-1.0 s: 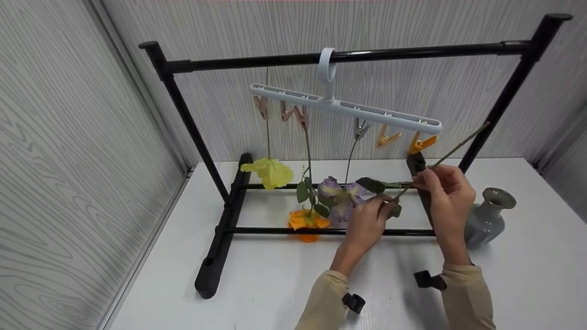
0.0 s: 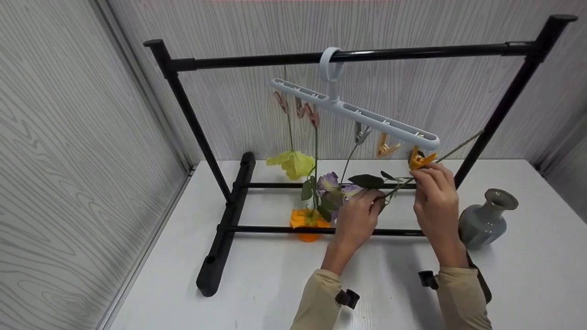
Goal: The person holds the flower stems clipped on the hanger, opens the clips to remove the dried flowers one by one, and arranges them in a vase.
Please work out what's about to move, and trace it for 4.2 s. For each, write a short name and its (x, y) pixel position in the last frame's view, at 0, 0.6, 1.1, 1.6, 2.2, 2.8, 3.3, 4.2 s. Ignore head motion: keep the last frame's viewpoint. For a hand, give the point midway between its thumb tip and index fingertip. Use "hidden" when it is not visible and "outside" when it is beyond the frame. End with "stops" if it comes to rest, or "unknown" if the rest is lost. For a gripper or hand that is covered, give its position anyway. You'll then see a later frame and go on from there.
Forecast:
white rose with leafy stem: (394, 188) (387, 188) (378, 187) (379, 187) (383, 187) (389, 187) (392, 186) hidden
orange rose with leafy stem: (315, 190) (315, 190) (315, 190) (315, 190) (315, 168) (315, 189) (315, 189) hidden
left hand: (381, 194) (370, 190) (359, 187) (359, 185) (322, 169) (311, 180) (312, 187) unknown
right hand: (413, 171) (398, 180) (394, 183) (399, 184) (410, 182) (419, 180) (424, 178) unknown

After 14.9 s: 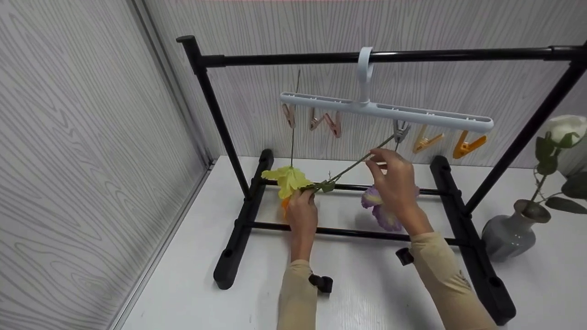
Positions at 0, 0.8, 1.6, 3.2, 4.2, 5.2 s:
orange rose with leafy stem: hidden (319, 188) (325, 205) (356, 198) (362, 197) (369, 196)

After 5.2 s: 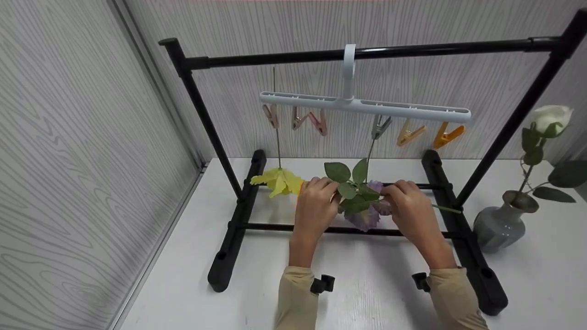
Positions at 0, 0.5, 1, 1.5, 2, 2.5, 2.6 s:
orange rose with leafy stem: (360, 192) (378, 190) (391, 186) (399, 184) (413, 172) (440, 159) (451, 155)
yellow flower with thin stem: (279, 181) (279, 181) (280, 186) (289, 191) (293, 194) (298, 195) (299, 195)
right hand: (381, 191) (395, 184) (415, 179) (425, 175) (439, 171) (468, 165) (476, 164)

